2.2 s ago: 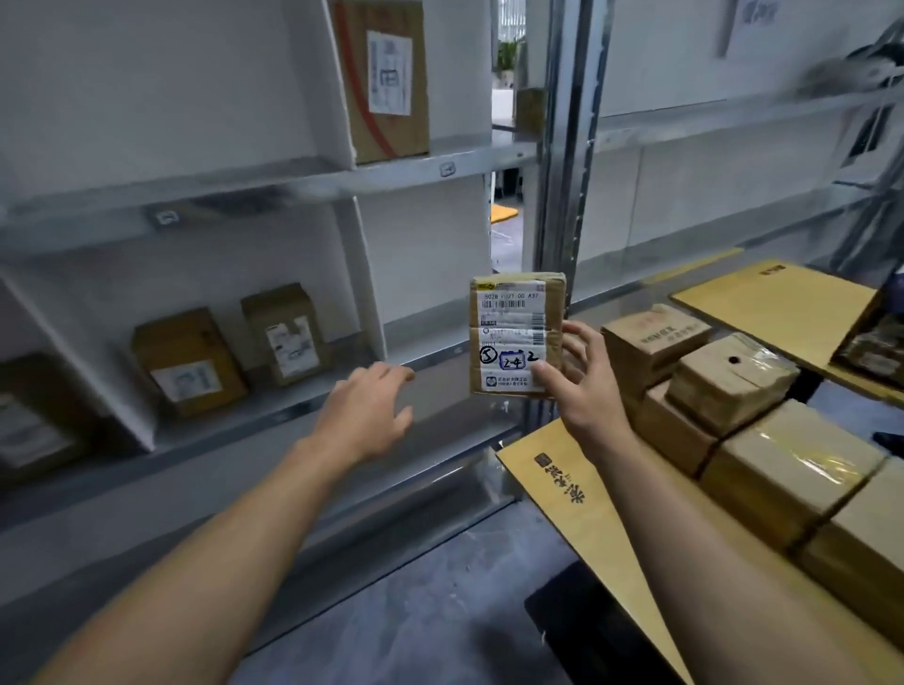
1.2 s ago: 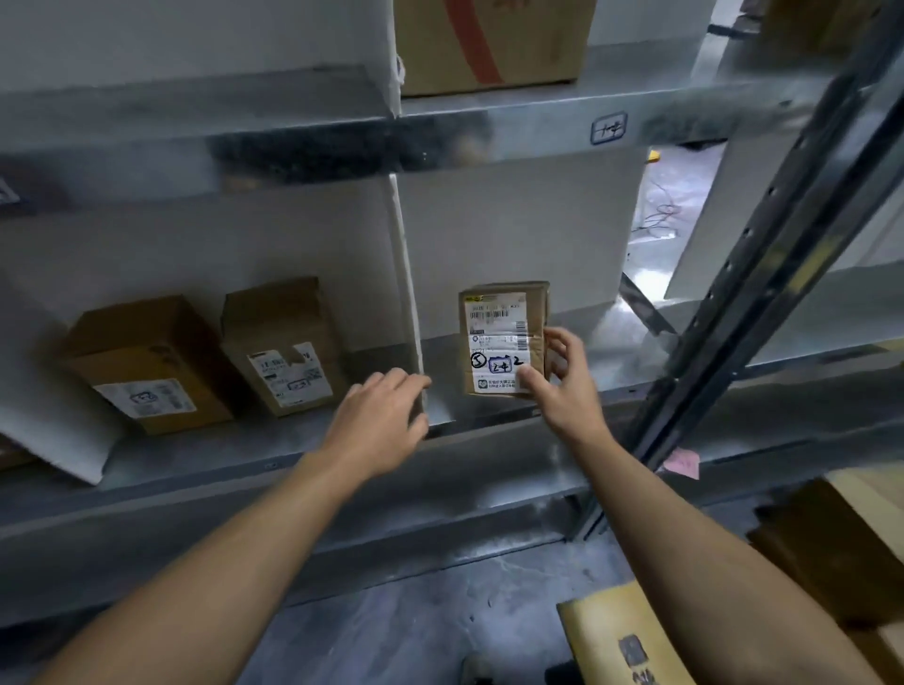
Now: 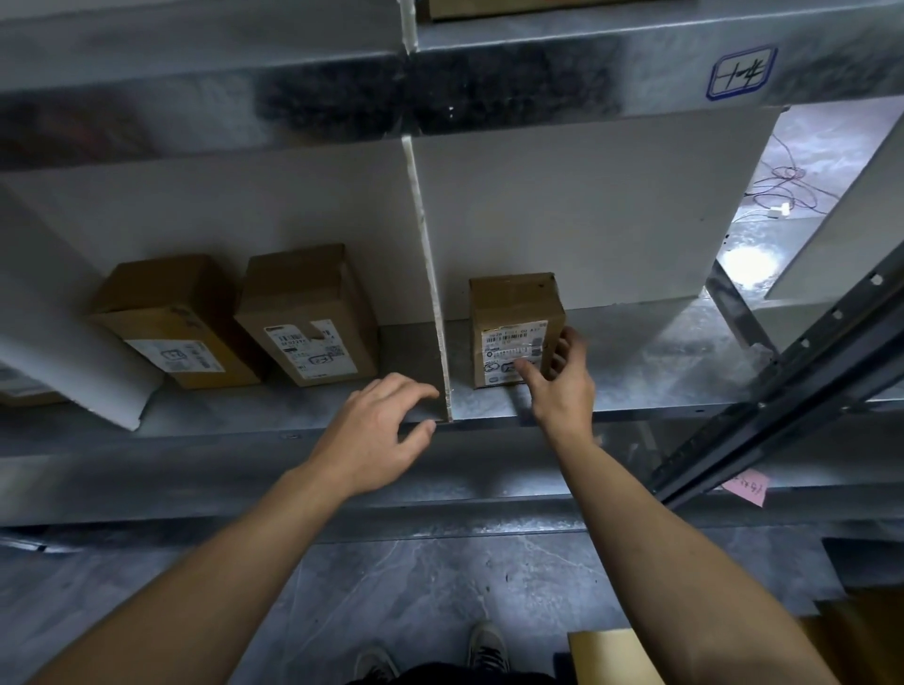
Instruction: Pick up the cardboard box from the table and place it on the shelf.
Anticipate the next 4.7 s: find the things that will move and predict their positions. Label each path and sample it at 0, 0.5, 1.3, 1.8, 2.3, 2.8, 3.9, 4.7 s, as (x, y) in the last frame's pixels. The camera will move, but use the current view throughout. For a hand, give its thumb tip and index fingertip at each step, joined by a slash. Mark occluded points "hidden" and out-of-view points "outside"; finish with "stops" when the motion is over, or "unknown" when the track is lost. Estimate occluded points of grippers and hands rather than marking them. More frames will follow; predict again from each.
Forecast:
left hand: (432, 420)/(435, 396) (438, 433)/(449, 401) outside outside outside outside unknown
right hand: (516, 361)/(550, 332) (549, 406)/(571, 381) outside outside outside outside unknown

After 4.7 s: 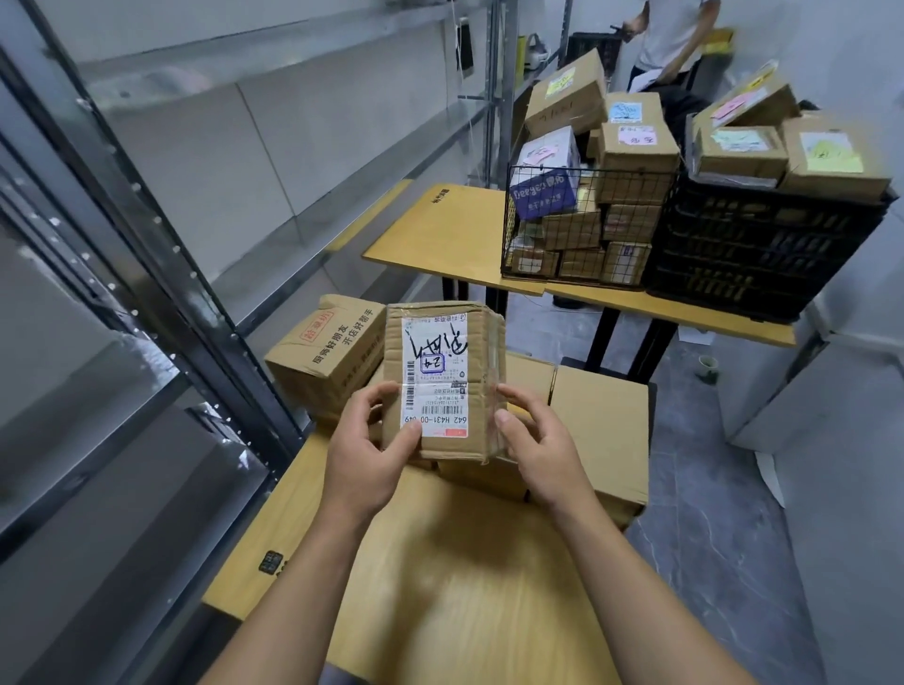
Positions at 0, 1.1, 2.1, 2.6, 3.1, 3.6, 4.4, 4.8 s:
worn taped cardboard box with a hole: (442, 381) (70, 444) outside (21, 372) (36, 376) stops
left hand: (416, 424)/(399, 387) (47, 520)/outside outside outside outside outside (158, 474)/(172, 436) (235, 384)/(244, 354)
right hand: (497, 413)/(491, 386) (106, 471)/(122, 412) (27, 391)/(34, 354) (67, 382)/(74, 351) (66, 396)/(90, 361) (95, 406)/(112, 377) (286, 473)/(315, 457) (305, 387)/(322, 368)

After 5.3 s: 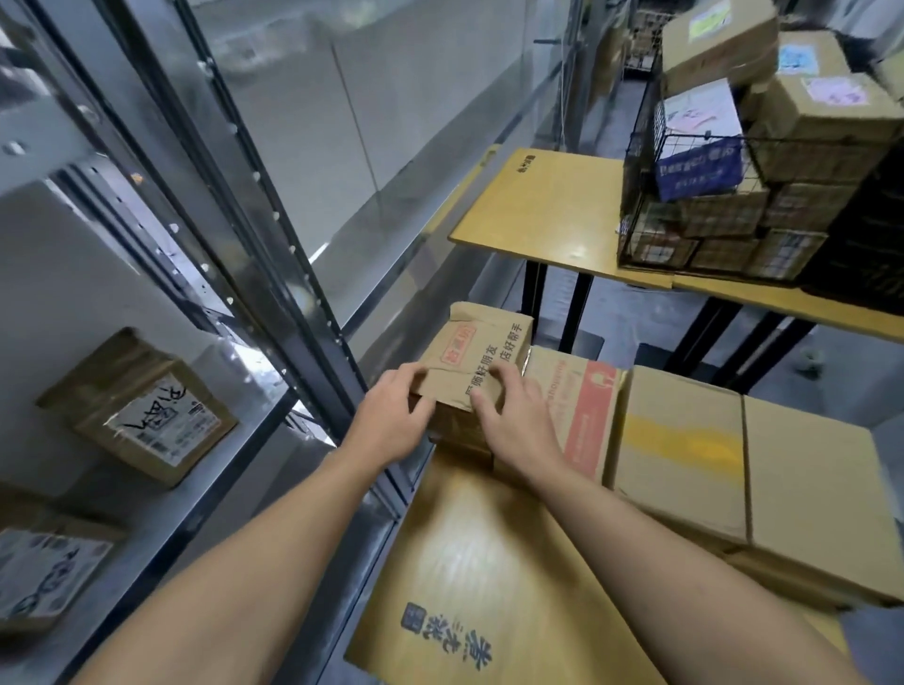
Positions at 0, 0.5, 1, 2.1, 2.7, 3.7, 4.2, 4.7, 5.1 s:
cardboard box with red stamp and black Chinese print: (470, 367) (453, 397) (364, 491) (352, 477) (184, 596) hidden outside outside outside
left hand: (431, 393)/(426, 366) (374, 421)/(372, 396) (315, 551)/(303, 493) (345, 565)/(296, 509) outside/(110, 684) outside outside outside outside
right hand: (476, 388)/(489, 363) (477, 434)/(492, 400) (408, 535)/(420, 476) (439, 497)/(424, 443) (270, 615)/(281, 506) outside outside outside outside

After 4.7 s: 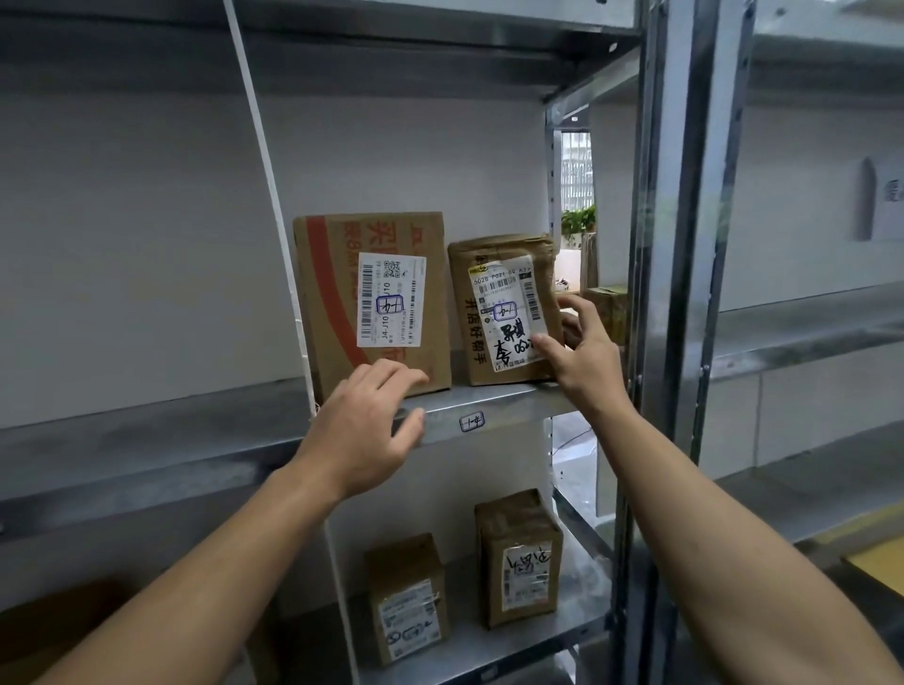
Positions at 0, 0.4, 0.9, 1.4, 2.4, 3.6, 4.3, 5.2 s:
left hand: (422, 408)/(424, 377) (418, 404)/(419, 374) (428, 413)/(433, 381) (561, 682)/(572, 619) unknown
right hand: (532, 334)/(553, 297) (528, 332)/(544, 291) (546, 349)/(564, 318) outside unknown

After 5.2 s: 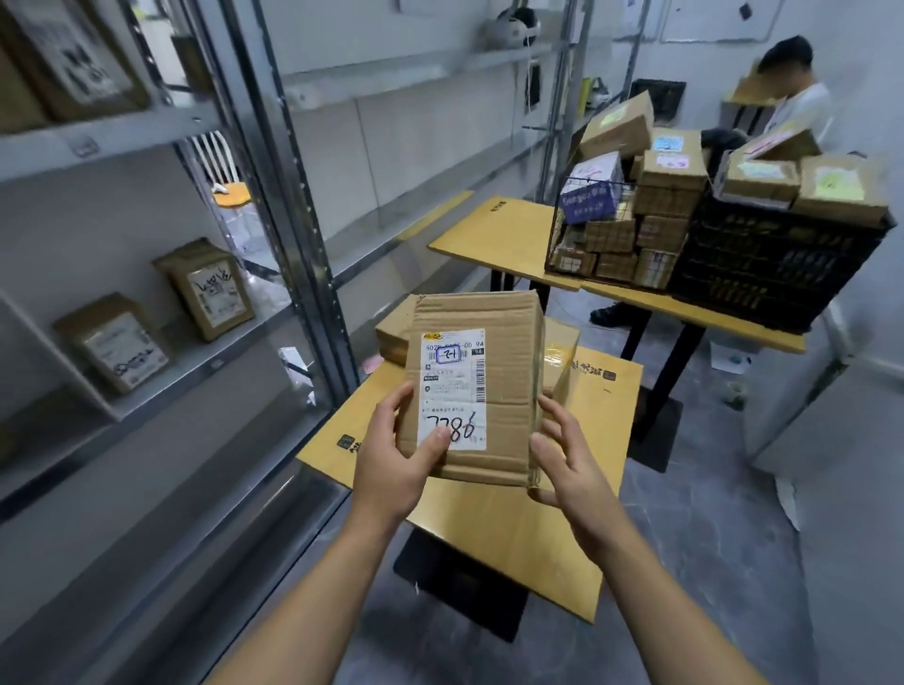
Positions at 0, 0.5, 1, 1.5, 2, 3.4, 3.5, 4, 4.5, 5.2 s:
plain cardboard box with label marked 7786: (473, 387) (466, 379) (184, 442) hidden hidden hidden hidden hidden hidden hidden
left hand: (449, 429)/(416, 381) (442, 436)/(387, 387) (26, 635)/outside unknown
right hand: (528, 434)/(536, 394) (515, 450)/(524, 366) (293, 520)/(310, 392) unknown

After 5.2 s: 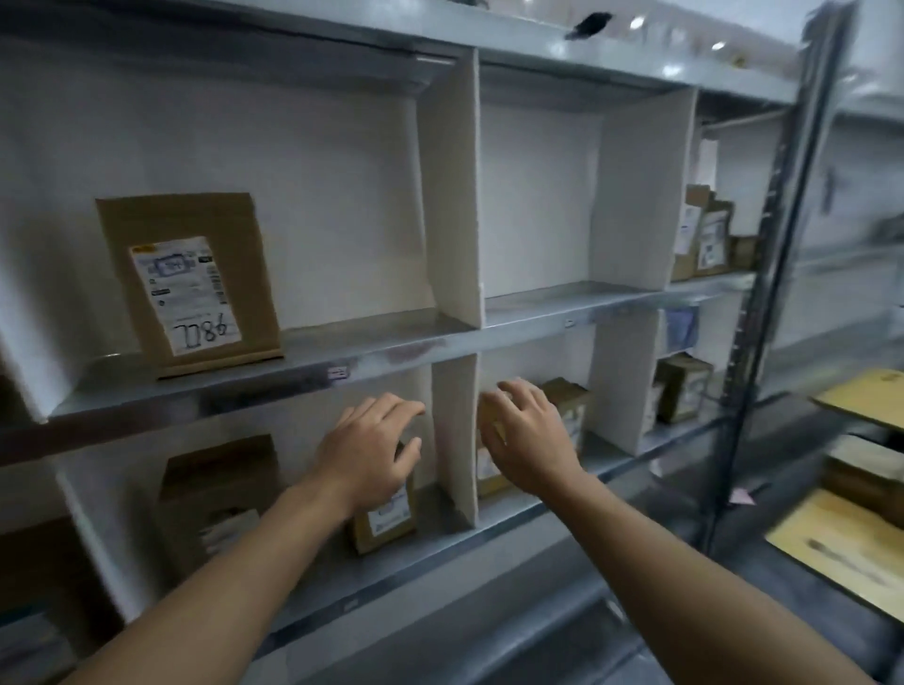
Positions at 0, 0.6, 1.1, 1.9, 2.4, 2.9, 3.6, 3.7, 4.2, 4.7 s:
left hand: (421, 435)/(424, 405) (862, 507)/(853, 473) outside outside outside outside outside outside outside outside
right hand: (482, 425)/(483, 399) outside outside outside outside outside outside outside outside outside

